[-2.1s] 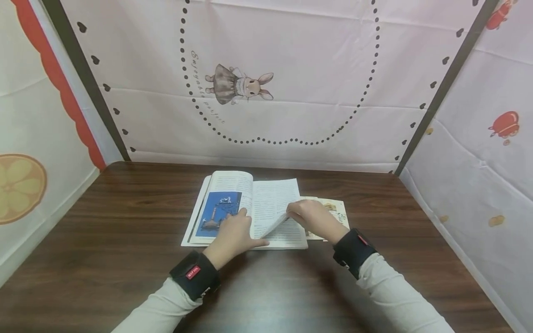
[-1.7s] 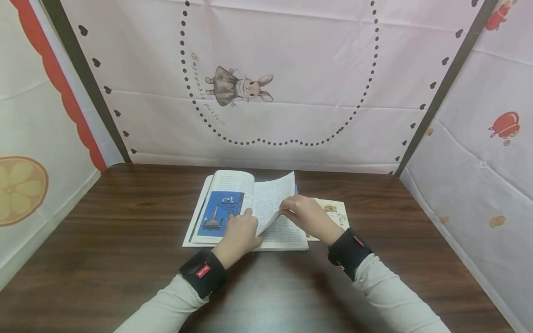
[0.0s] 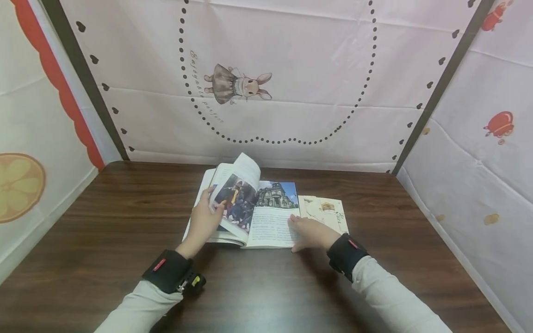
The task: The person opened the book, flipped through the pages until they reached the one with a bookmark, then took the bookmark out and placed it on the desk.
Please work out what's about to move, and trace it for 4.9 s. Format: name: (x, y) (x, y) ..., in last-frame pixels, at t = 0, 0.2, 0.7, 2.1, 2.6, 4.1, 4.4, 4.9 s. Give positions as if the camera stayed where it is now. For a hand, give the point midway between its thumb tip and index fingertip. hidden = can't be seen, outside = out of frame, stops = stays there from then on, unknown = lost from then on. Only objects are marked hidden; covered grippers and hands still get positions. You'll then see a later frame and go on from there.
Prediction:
left hand: (210, 196) (204, 198) (234, 221) (245, 236) (245, 232) (233, 220) (209, 195) (233, 226)
right hand: (279, 233) (279, 233) (280, 233) (283, 225) (270, 208) (278, 235) stops

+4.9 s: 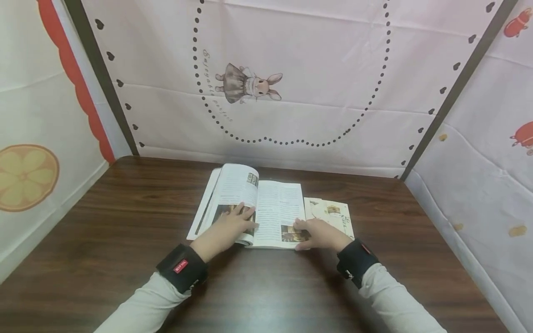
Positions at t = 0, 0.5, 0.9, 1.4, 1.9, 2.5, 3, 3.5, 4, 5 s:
left hand: (239, 224) (244, 227) (244, 232) (249, 232) (251, 231) (249, 224) (244, 211) (221, 198) unknown
right hand: (283, 236) (284, 235) (288, 236) (286, 221) (274, 209) (276, 207) (281, 231) (282, 240) (282, 238) (287, 232)

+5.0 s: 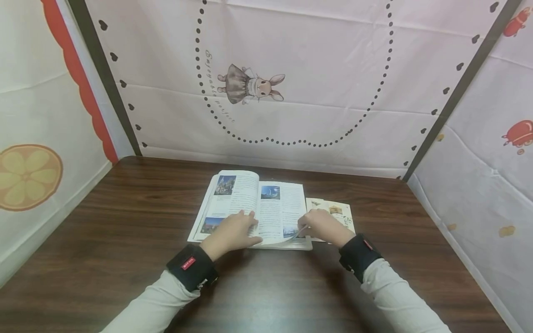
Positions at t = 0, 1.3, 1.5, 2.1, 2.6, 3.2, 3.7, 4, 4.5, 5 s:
blue and yellow bookmark: hidden hidden hidden hidden (267, 210) (267, 210) (267, 210) (267, 210) (265, 210) (280, 210)
left hand: (250, 230) (251, 233) (252, 234) (254, 234) (248, 226) (229, 200) (234, 213) (234, 215) stops
right hand: (289, 233) (285, 243) (287, 240) (279, 221) (281, 207) (285, 238) (283, 239) (274, 223) (259, 212) (278, 212)

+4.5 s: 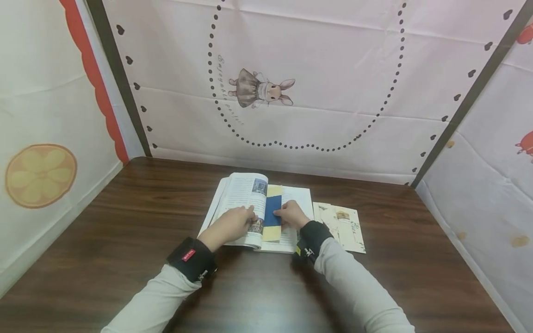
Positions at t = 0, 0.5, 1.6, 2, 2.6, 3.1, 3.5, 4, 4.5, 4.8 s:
blue and yellow bookmark: (273, 213) (288, 213) (370, 230) stops
left hand: (243, 219) (243, 220) (243, 221) (244, 222) (249, 228) (253, 227) (258, 234) (262, 232) (253, 220) (253, 216)
right hand: (266, 215) (286, 215) (363, 231) (359, 222) (288, 236) (290, 236) (291, 226) (280, 213) (285, 209) (289, 234)

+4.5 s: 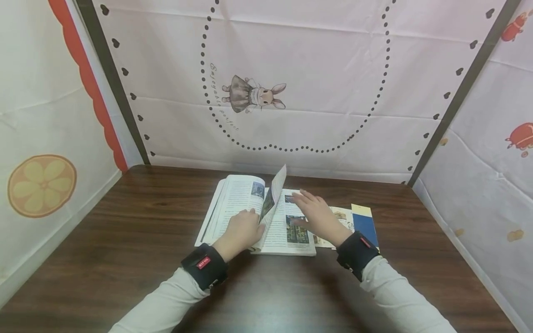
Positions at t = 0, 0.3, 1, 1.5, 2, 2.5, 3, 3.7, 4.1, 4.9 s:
left hand: (249, 223) (248, 219) (243, 205) (247, 228) (249, 226) (252, 228) (257, 236) (250, 228) (249, 219) (242, 219)
right hand: (280, 211) (285, 236) (286, 240) (285, 240) (286, 237) (286, 233) (273, 208) (289, 229) (291, 238) (293, 238)

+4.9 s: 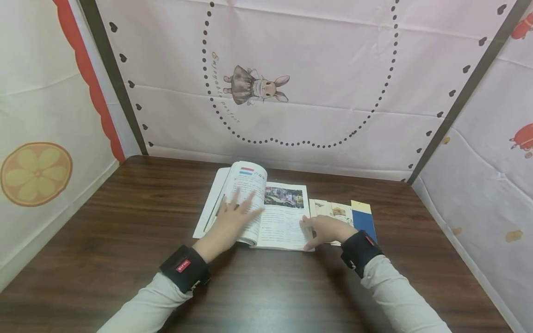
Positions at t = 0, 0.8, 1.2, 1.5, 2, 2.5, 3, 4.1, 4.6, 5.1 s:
left hand: (242, 213) (248, 220) (255, 225) (257, 228) (253, 224) (249, 227) (247, 223) (244, 224) (243, 223) (248, 229)
right hand: (292, 233) (295, 230) (290, 215) (281, 201) (275, 194) (287, 224) (288, 236) (287, 237) (288, 234) (289, 225)

